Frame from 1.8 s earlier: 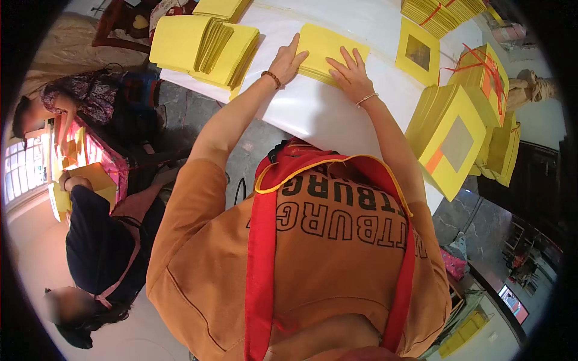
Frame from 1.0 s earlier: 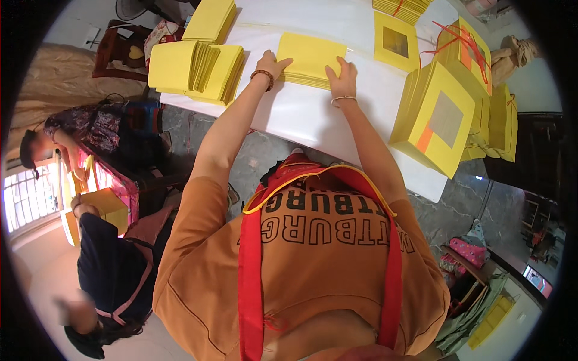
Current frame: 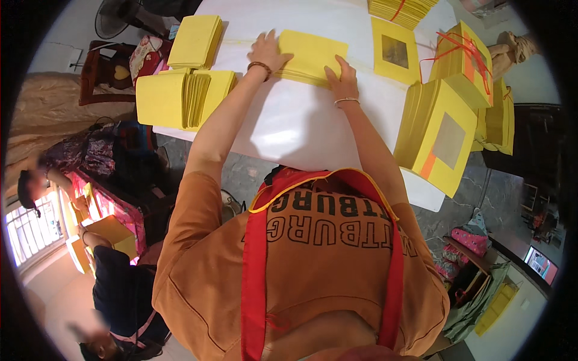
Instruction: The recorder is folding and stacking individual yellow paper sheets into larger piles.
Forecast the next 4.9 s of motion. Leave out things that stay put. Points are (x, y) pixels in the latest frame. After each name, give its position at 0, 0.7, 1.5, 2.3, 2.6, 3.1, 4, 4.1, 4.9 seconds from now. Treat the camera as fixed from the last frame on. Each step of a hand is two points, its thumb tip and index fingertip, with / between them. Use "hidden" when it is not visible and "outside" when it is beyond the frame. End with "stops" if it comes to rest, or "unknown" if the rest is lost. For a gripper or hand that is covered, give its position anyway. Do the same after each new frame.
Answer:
left hand: (291, 52)/(275, 33) (320, 57)/(321, 41) (325, 28)/(324, 22) (428, 135)/(413, 108) (427, 138)/(412, 108) (412, 168)/(422, 157) (422, 152)/(416, 146) (422, 152)/(416, 145) (412, 130)/(427, 122)
right hand: (326, 70)/(337, 57) (348, 87)/(352, 79) (390, 178)/(388, 162) (465, 166)/(462, 144) (451, 160)/(455, 144) (451, 159)/(450, 148) (471, 161)/(454, 143) (472, 162)/(453, 144) (454, 157)/(452, 145)

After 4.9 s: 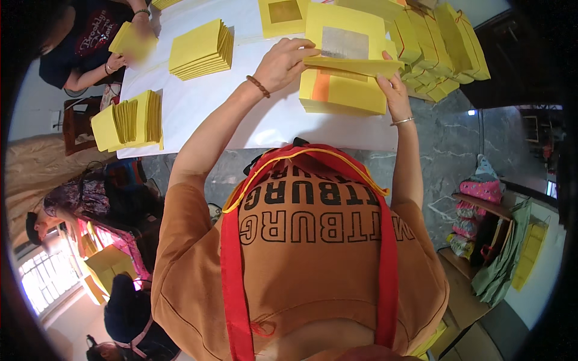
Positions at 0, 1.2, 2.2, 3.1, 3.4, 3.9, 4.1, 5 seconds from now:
yellow paper sheets with silver patch: (348, 47) (243, 117) (248, 102) (248, 102) (246, 102) (246, 104) (245, 101) (245, 99)
left hand: (306, 67)/(318, 51) (226, 139)/(231, 131) (226, 113)/(226, 116) (225, 111)/(216, 100) (248, 102)/(242, 88) (260, 106)/(253, 89) (258, 107)/(254, 87) (261, 118)/(247, 94)
right hand: (379, 76)/(373, 66) (278, 134)/(273, 127) (276, 106)/(287, 102) (275, 106)/(284, 91) (275, 106)/(283, 92) (274, 109)/(279, 96) (247, 121)/(246, 98) (259, 111)/(262, 87)

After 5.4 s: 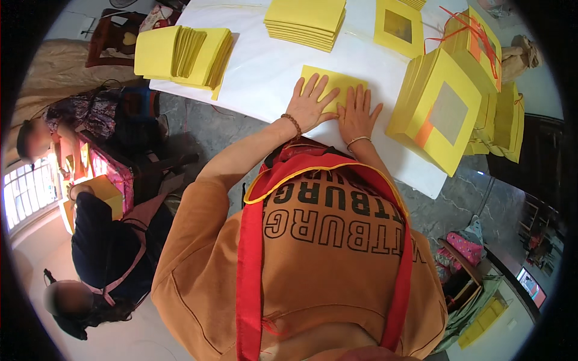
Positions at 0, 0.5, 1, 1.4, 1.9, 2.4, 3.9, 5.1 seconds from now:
yellow paper sheets with silver patch: (333, 92) (329, 91) (324, 10) (308, 8) (310, 12) (308, 10) (312, 8) (328, 7)
left hand: (336, 115)/(338, 89) (328, 110)/(335, 96) (296, 14)/(322, 3) (293, 17)/(311, 5) (302, 30)/(311, 10) (302, 31)/(306, 14) (299, 29)/(305, 15) (403, 136)/(424, 120)
right hand: (340, 105)/(352, 88) (343, 99)/(353, 84) (358, 107)/(362, 92) (339, 107)/(342, 95) (336, 108)/(337, 96) unknown

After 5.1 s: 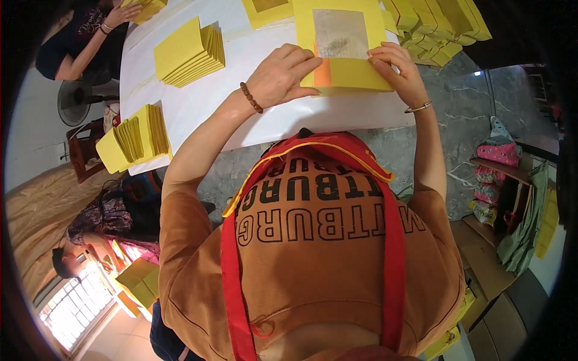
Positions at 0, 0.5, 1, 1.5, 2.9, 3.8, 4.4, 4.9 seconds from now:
yellow paper sheets with silver patch: (341, 38) (339, 36) (339, 33) (340, 35) (312, 38) (252, 104) (252, 95) (252, 96)
left hand: (314, 91)/(321, 61) (309, 73)/(303, 67) (304, 60)/(302, 64) (303, 61)/(301, 67) (259, 62)/(270, 41) (233, 134)/(235, 126) (228, 111)/(228, 117) (227, 110)/(222, 111)
right hand: (377, 63)/(372, 59) (389, 54)/(372, 57) (402, 60)/(374, 53) (401, 60)/(374, 54) (365, 56)/(361, 39) (287, 112)/(286, 109) (273, 94)/(273, 86) (272, 90)/(273, 84)

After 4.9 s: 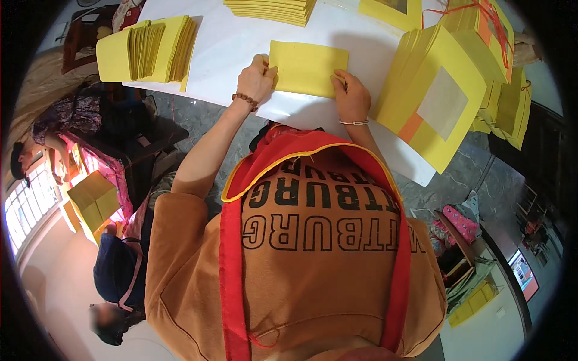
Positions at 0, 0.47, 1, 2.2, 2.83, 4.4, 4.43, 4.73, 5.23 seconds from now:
stack of folded yellow paper: (270, 8) (270, 8) (270, 8) (270, 8) (270, 8) outside outside outside (267, 14)
yellow paper sheets with silver patch: (308, 69) (310, 69) (311, 69) (311, 69) (311, 68) outside outside outside (269, 25)
left hand: (275, 68)/(268, 64) (276, 67)/(265, 59) (281, 67)/(285, 58) (312, 76)/(310, 52) (310, 94)/(311, 60) outside outside outside (247, 32)/outside
right hand: (335, 79)/(338, 73) (336, 81)/(338, 76) (335, 80)/(337, 75) (311, 92)/(316, 70) (316, 87)/(320, 64) outside/(322, 0) outside/(325, 1) (294, 10)/outside (283, 32)/outside

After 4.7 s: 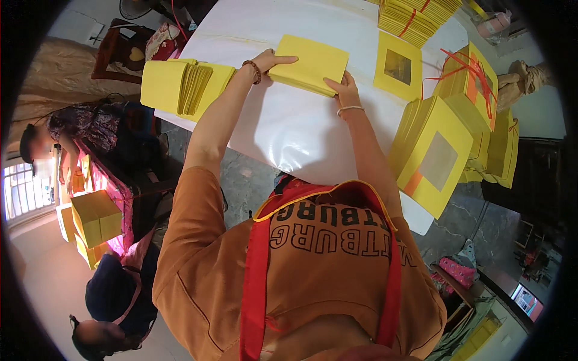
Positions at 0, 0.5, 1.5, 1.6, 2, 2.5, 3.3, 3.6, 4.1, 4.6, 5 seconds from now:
stack of folded yellow paper: (308, 64) (304, 82) (299, 92) (300, 93) (312, 71) (311, 68) (317, 31) stops
yellow paper sheets with silver patch: (310, 60) (303, 92) (310, 78) (310, 77) (313, 72) (311, 69) (319, 29) stops
left hand: (295, 57)/(284, 59) (286, 95)/(277, 54) (281, 114)/(277, 77) (285, 110)/(278, 79) (300, 64)/(302, 63) (300, 61)/(299, 63) (305, 21)/(305, 29) (301, 21)/(304, 31) (292, 16)/(301, 25) (306, 33)/(286, 20) (304, 33)/(279, 29)
right hand: (324, 81)/(336, 68) (316, 100)/(344, 69) (310, 125)/(341, 79) (309, 119)/(342, 79) (332, 69)/(333, 70) (320, 87)/(337, 65) (334, 37)/(346, 34) (331, 37)/(335, 35) (342, 29)/(337, 32) (337, 37)/(339, 38) (335, 35)/(336, 46)

